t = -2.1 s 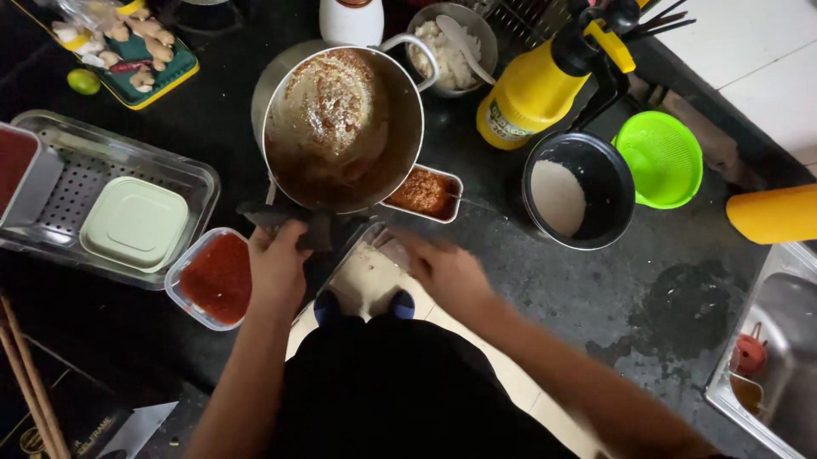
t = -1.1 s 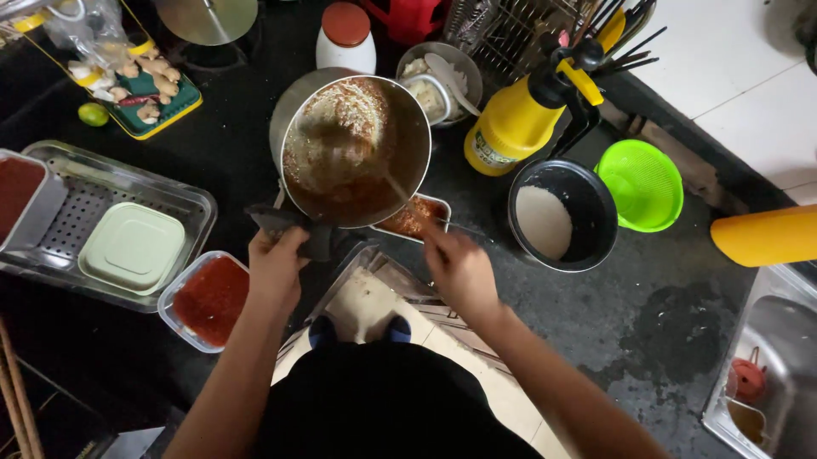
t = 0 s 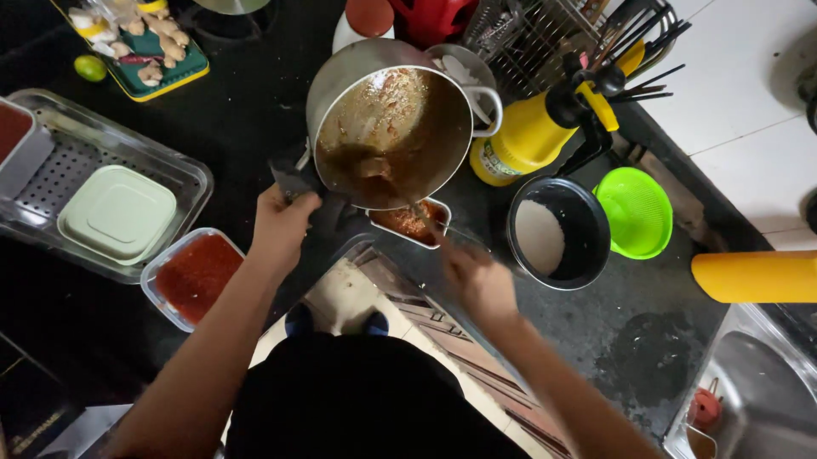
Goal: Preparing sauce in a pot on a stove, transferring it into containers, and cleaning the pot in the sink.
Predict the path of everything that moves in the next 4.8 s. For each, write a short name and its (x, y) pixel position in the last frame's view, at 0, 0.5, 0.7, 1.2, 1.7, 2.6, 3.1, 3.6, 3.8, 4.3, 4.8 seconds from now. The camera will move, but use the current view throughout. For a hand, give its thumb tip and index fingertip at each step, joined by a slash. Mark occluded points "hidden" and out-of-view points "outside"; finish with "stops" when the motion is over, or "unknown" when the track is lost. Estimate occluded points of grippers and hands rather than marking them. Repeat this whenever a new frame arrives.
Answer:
metal pot with two handles: (391, 128) (391, 134) (396, 135) (379, 127) (377, 124) (361, 126) (376, 129) (377, 126) (379, 124) (386, 121) (416, 121)
metal ladle with black handle: (416, 212) (419, 211) (407, 206) (419, 218) (408, 211) (438, 220) (432, 212) (427, 203) (445, 177) (422, 203) (420, 197)
dark gray pot holder with yellow print: (309, 194) (303, 194) (304, 192) (293, 187) (303, 194) (295, 192) (303, 191) (305, 193) (308, 190) (316, 175) (332, 168)
left hand: (316, 201)/(316, 196) (310, 198)/(311, 191) (310, 195)/(311, 189) (302, 192)/(304, 184) (313, 199)/(313, 190) (306, 198)/(306, 187) (312, 199)/(311, 196) (311, 199)/(312, 190) (315, 198)/(316, 188) (324, 189)/(328, 178) (341, 188)/(343, 179)
right hand: (447, 263)/(440, 236) (460, 266)/(445, 240) (447, 255)/(439, 230) (444, 271)/(437, 244) (433, 262)/(431, 243) (467, 264)/(457, 238) (466, 255)/(458, 235) (460, 239)/(455, 217) (465, 223)/(463, 200) (436, 245)/(434, 225) (436, 248)/(435, 226)

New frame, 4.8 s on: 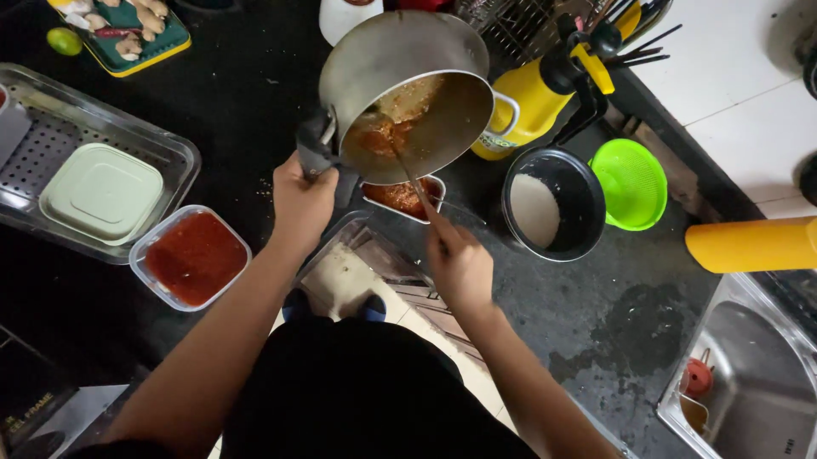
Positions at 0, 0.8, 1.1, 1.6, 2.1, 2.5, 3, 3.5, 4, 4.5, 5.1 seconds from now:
metal pot with two handles: (407, 99) (421, 105) (423, 103) (429, 108) (422, 110) (424, 110) (427, 111) (423, 110) (425, 113) (425, 112) (418, 105)
metal ladle with black handle: (412, 180) (449, 189) (432, 196) (433, 195) (424, 200) (427, 199) (425, 202) (438, 197) (432, 200) (415, 186) (422, 228)
dark gray pot holder with yellow print: (320, 150) (334, 153) (338, 153) (334, 149) (329, 147) (332, 146) (333, 145) (328, 143) (330, 145) (331, 140) (324, 137)
left hand: (331, 171)/(333, 162) (342, 167)/(347, 159) (345, 165)/(345, 163) (343, 159)/(347, 148) (339, 159)/(341, 148) (339, 155)/(342, 146) (339, 150)/(343, 143) (337, 149)/(342, 142) (336, 149)/(339, 141) (335, 148)/(339, 144) (332, 143)/(335, 134)
right hand: (430, 232)/(429, 209) (454, 249)/(456, 226) (438, 250)/(442, 228) (437, 248)/(442, 225) (433, 257)/(437, 234) (434, 256)/(439, 231) (430, 257)/(435, 234) (441, 248)/(446, 225) (434, 258)/(440, 235) (421, 242)/(425, 219) (432, 283)/(437, 260)

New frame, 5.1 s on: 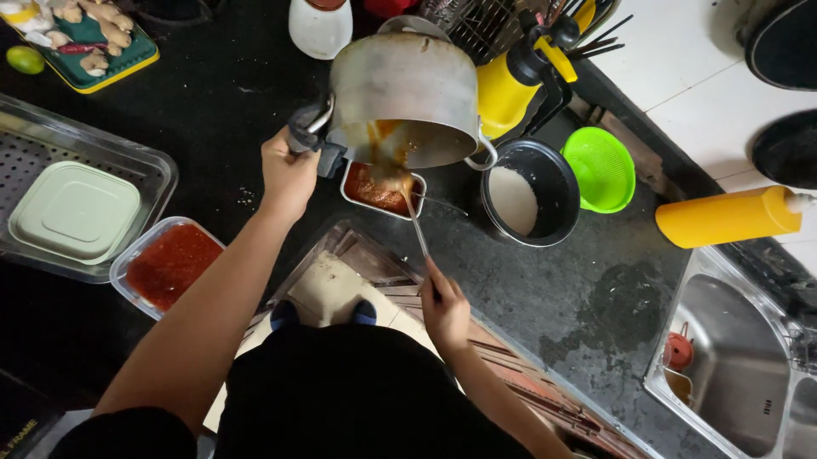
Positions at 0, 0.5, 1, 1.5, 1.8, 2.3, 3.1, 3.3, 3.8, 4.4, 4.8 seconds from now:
metal pot with two handles: (405, 101) (399, 98) (395, 90) (384, 99) (333, 105) (263, 115) (569, 299) (624, 372) (642, 382) (658, 386) (658, 386)
metal ladle with black handle: (415, 223) (413, 232) (427, 221) (419, 155) (417, 165) (290, 190) (549, 353) (629, 449) (638, 434) (625, 399) (628, 411)
dark gray pot holder with yellow print: (313, 136) (309, 136) (307, 135) (300, 148) (257, 174) (197, 204) (457, 314) (529, 367) (577, 367) (537, 305) (552, 311)
left hand: (321, 142)/(324, 134) (317, 142)/(319, 136) (312, 142)/(314, 126) (308, 156)/(305, 140) (270, 182)/(264, 162) (216, 207)/(211, 191) (446, 298)/(446, 287) (517, 355)/(520, 343) (567, 363)/(567, 355) (532, 322)/(510, 291) (490, 349)/(478, 316)
right hand: (427, 278)/(431, 254) (426, 282)/(429, 261) (429, 277)/(434, 256) (430, 230)/(441, 220) (430, 234)/(425, 220) (343, 224)/(303, 222) outside/(531, 408) outside outside (601, 452)/(631, 435) (595, 403)/(614, 388)

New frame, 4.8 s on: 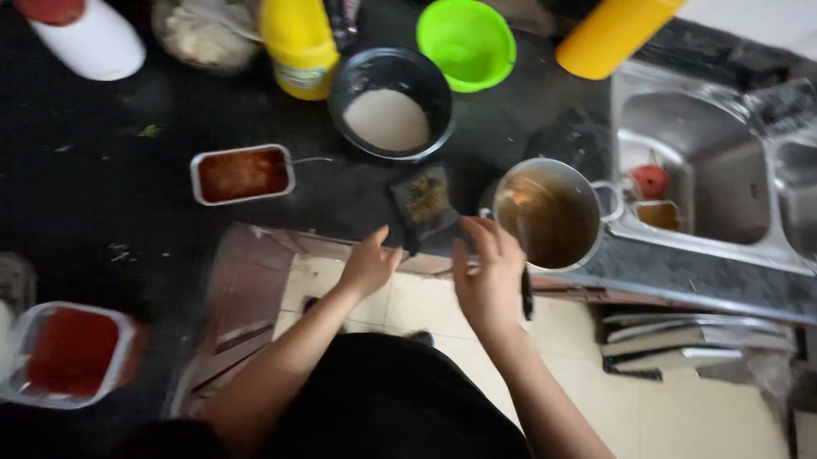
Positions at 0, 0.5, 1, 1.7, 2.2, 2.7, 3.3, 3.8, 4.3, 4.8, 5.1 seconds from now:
metal ladle with black handle: (523, 245) (523, 245) (523, 245) (523, 245) (518, 212) (492, 208) (474, 198) (485, 197) (486, 200) (476, 195) (482, 185)
small metal spoon: (299, 161) (303, 171) (300, 168) (432, 175) (578, 232) (562, 222) (562, 214) (579, 223) (544, 227) (565, 222) (548, 198)
left hand: (399, 246)/(381, 223) (301, 280)/(294, 264) (296, 275)/(292, 259) (421, 274)/(425, 275) (517, 255)/(520, 268) (456, 237)/(452, 248) (429, 221)/(416, 225) (440, 208)/(447, 190) (439, 212)/(450, 192) (435, 209)/(430, 191) (434, 206)/(429, 192)
right hand: (455, 243)/(464, 221) (309, 175)/(313, 162) (331, 187)/(329, 180) (467, 231)/(460, 222) (606, 274)/(598, 261) (591, 267)/(589, 246) (591, 252)/(591, 237) (597, 270)/(599, 254) (571, 275)/(568, 247) (589, 243)/(594, 238) (550, 223)/(557, 214)

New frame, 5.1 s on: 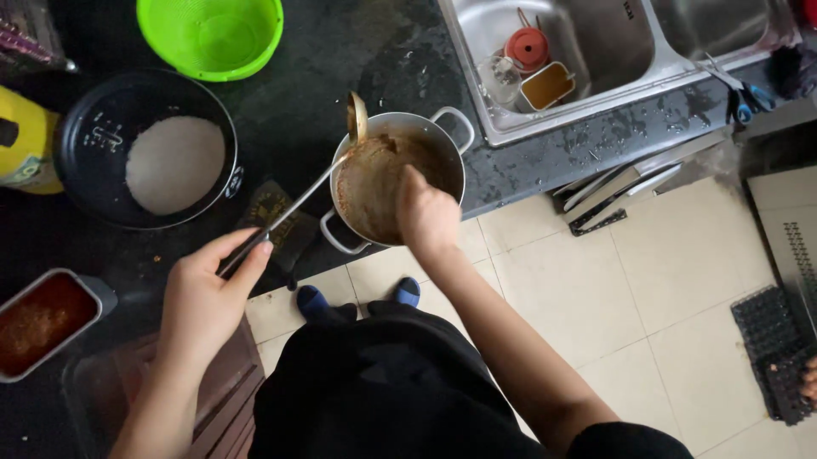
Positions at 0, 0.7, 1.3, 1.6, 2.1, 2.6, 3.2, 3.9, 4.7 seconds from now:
metal ladle with black handle: (304, 198) (283, 208) (301, 206) (304, 212) (307, 211) (310, 216) (313, 221) (313, 221) (322, 218)
small metal spoon: (400, 158) (390, 173) (400, 179) (411, 150) (413, 201) (437, 171) (440, 211) (441, 216) (443, 221)
left hand: (264, 250)/(256, 235) (259, 251)/(253, 237) (273, 246)/(266, 234) (275, 247)/(269, 234) (275, 252)/(268, 236) (280, 254)/(272, 238) (283, 250)/(275, 236) (289, 252)/(282, 235) (296, 247)/(291, 231)
right hand: (410, 185)/(412, 172) (398, 201)/(393, 187) (425, 187)/(416, 181) (439, 172)/(428, 168) (444, 189)/(435, 185) (461, 182)/(452, 177) (465, 206)/(457, 203) (470, 212)/(455, 205) (456, 229)/(448, 220)

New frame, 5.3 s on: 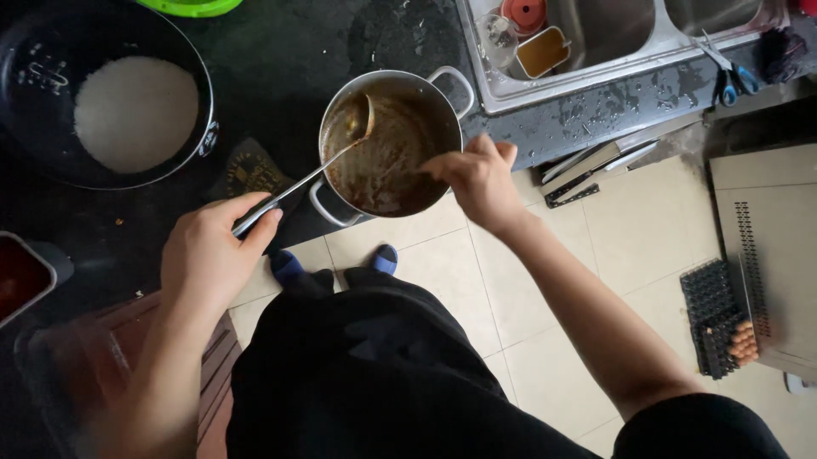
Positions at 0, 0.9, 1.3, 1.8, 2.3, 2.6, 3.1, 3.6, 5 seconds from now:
metal ladle with black handle: (310, 176) (316, 174) (316, 171) (305, 178) (195, 203) outside outside outside (266, 200)
dark gray pot holder with yellow print: (250, 175) (250, 175) (250, 175) (250, 175) (250, 175) (250, 175) (250, 175) (250, 175) (159, 199)
small metal spoon: (411, 173) (442, 179) (401, 190) (384, 175) (317, 183) (107, 250) outside (28, 248) hidden
left hand: (279, 209)/(272, 193) (282, 208)/(275, 192) (284, 206)/(276, 191) (273, 213)/(260, 197) (146, 279)/(136, 249) outside outside outside (198, 199)/(150, 210)
right hand: (437, 173)/(424, 171) (461, 162)/(455, 170) (432, 188)/(424, 187) (427, 185)/(417, 180) (376, 201)/(363, 193) (200, 242)/(186, 233) (71, 268)/(31, 276) (74, 230)/(51, 230) (386, 257)/(362, 239)

